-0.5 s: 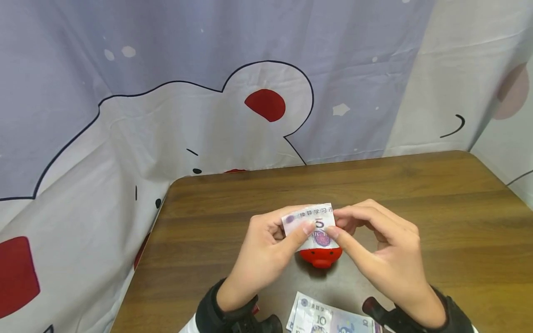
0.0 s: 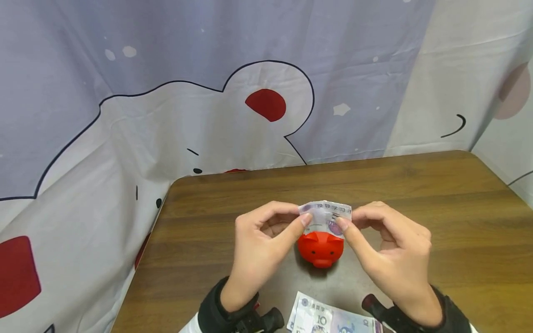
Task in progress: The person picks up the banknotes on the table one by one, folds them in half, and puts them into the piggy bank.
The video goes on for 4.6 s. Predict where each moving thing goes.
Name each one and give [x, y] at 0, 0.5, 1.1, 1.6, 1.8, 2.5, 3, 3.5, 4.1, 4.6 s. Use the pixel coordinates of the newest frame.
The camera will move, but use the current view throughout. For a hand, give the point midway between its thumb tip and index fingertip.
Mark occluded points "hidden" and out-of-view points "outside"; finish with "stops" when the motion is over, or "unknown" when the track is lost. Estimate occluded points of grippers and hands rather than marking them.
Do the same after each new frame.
purple 5-yuan banknote: [325, 217] [324, 216] [317, 217] [326, 229] [330, 231] [319, 225] [323, 228] [313, 220] [322, 225] [340, 208]
left hand: [304, 216] [317, 226] [305, 218] [315, 226] [318, 229] [308, 222] [315, 230] [308, 216] [317, 222] [318, 205]
right hand: [340, 220] [330, 226] [324, 220] [333, 221] [335, 220] [327, 223] [322, 231] [316, 232] [323, 226] [330, 208]

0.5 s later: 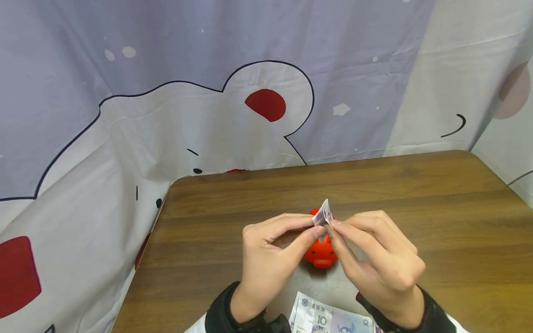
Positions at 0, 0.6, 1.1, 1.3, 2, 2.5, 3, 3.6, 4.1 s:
purple 5-yuan banknote: [323, 216] [316, 217] [326, 229] [329, 231] [319, 225] [323, 228] [312, 220] [322, 225] [340, 208]
left hand: [317, 226] [305, 218] [315, 226] [318, 229] [308, 222] [315, 230] [308, 216] [316, 222] [318, 205]
right hand: [330, 226] [324, 220] [333, 221] [334, 220] [327, 223] [322, 231] [316, 232] [323, 226] [330, 208]

